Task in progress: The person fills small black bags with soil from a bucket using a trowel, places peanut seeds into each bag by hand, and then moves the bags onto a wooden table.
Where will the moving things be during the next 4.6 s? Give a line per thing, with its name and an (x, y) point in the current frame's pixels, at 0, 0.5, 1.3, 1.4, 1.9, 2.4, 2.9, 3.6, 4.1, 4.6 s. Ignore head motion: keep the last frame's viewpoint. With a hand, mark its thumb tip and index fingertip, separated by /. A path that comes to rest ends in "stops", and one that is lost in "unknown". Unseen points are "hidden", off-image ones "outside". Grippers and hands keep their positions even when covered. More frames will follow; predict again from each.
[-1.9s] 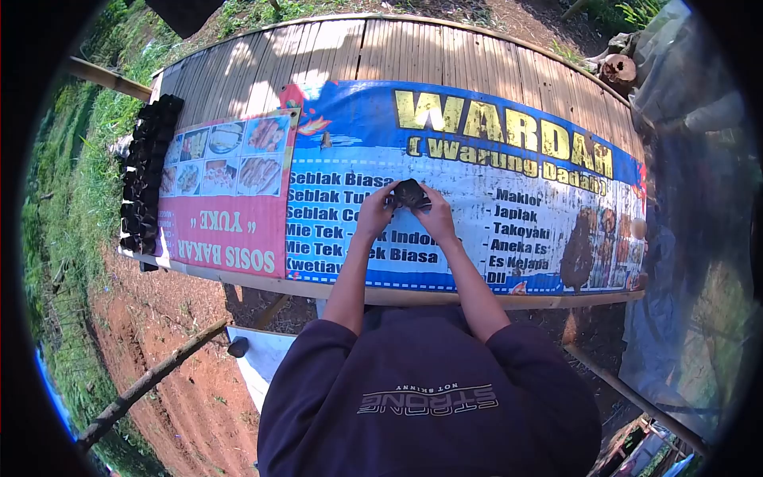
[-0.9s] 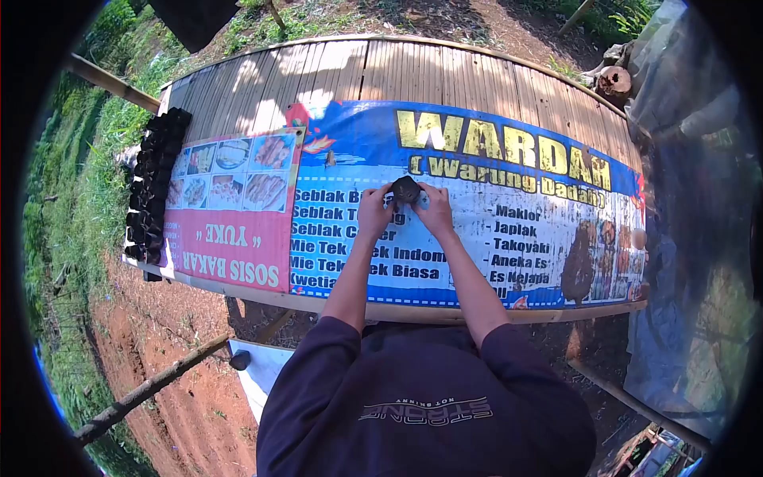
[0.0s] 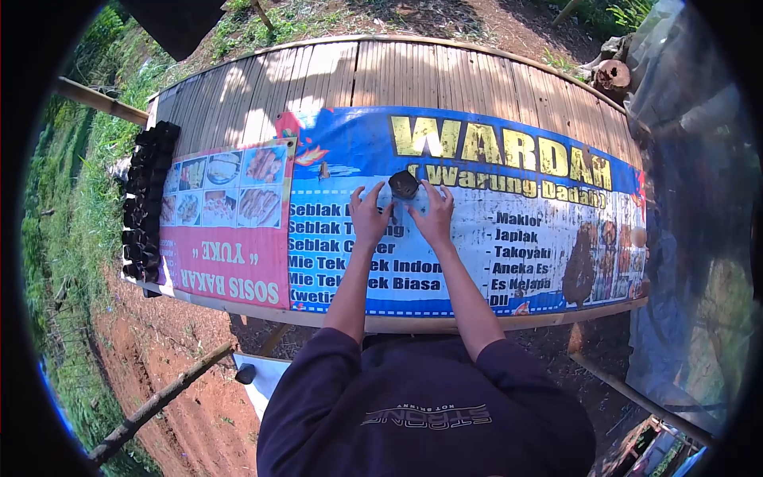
small black bag filled with soil: (246, 374) (246, 374) (246, 374) (246, 374) (246, 374) (246, 374) (246, 374) (254, 379) (254, 386) (254, 392)
left hand: (392, 204)/(383, 183) (400, 274)/(398, 267) (337, 359)/(331, 354) (333, 373)/(328, 368) (307, 409)/(304, 406) (276, 397)/(269, 396) (261, 382)/(244, 383) (267, 381)/(248, 377) (265, 390)/(249, 386) (266, 397)/(247, 392)
right hand: (406, 208)/(423, 181) (421, 266)/(426, 258) (360, 339)/(356, 335) (349, 351)/(343, 348) (315, 388)/(309, 385) (279, 385)/(268, 380) (262, 373)/(243, 361) (267, 375)/(246, 370) (268, 382)/(249, 375) (270, 388)/(250, 379)

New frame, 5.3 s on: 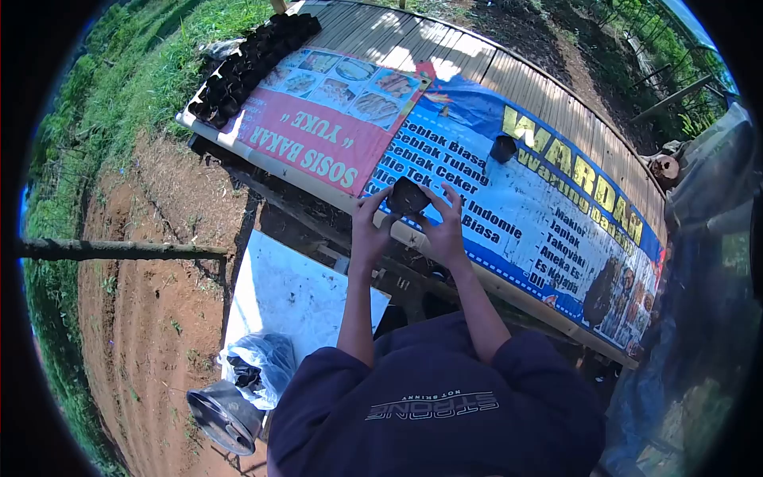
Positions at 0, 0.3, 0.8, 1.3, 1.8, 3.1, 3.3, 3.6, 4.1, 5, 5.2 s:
small black bag filled with soil: (407, 198) (497, 186) (535, 191) (530, 172) (532, 171) (528, 161) stops
left hand: (395, 218)/(388, 187) (482, 202)/(484, 175) (521, 201)/(526, 182) (517, 181)/(522, 163) (520, 179)/(520, 164) (522, 176)/(520, 162) (518, 185)/(518, 175) (504, 192)/(505, 187) (436, 222)/(434, 227) (307, 414)/(305, 412) (313, 406)/(311, 404)
right hand: (411, 218)/(420, 188) (492, 205)/(507, 183) (531, 205)/(544, 191) (526, 186)/(538, 172) (527, 184)/(540, 171) (535, 182)/(546, 173) (540, 190)/(548, 183) (527, 199)/(530, 195) (462, 220)/(460, 211) (319, 387)/(312, 384) (316, 388)/(308, 386)

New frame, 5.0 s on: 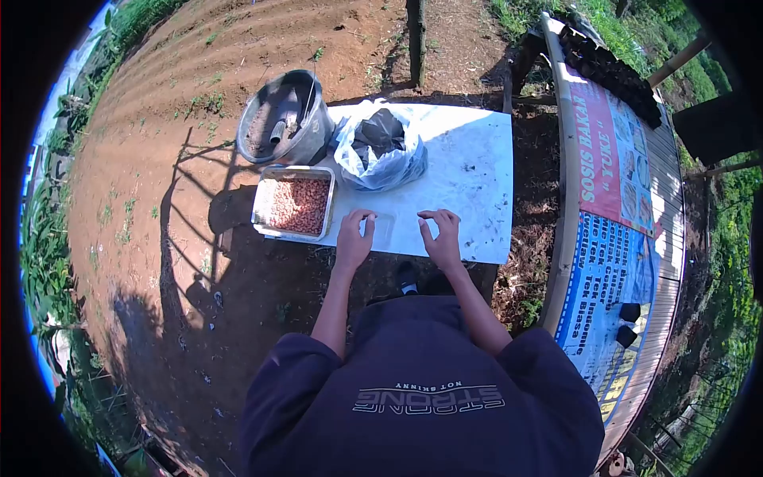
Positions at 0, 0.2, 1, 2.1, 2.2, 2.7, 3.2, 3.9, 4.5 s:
left hand: (373, 217)/(372, 215) (390, 222)/(390, 220) (341, 156)/(341, 151) (358, 137)/(354, 135) (357, 138)/(354, 135) (355, 145)/(356, 129) (354, 140)/(355, 131) (355, 141)/(347, 125) (354, 134)/(350, 129)
right hand: (421, 224)/(422, 215) (418, 220)/(418, 211) (383, 160)/(384, 151) (370, 142)/(374, 132) (371, 142)/(374, 130) (379, 146)/(379, 136) (377, 143)/(379, 132) (372, 141)/(379, 129) (373, 136)/(380, 119)

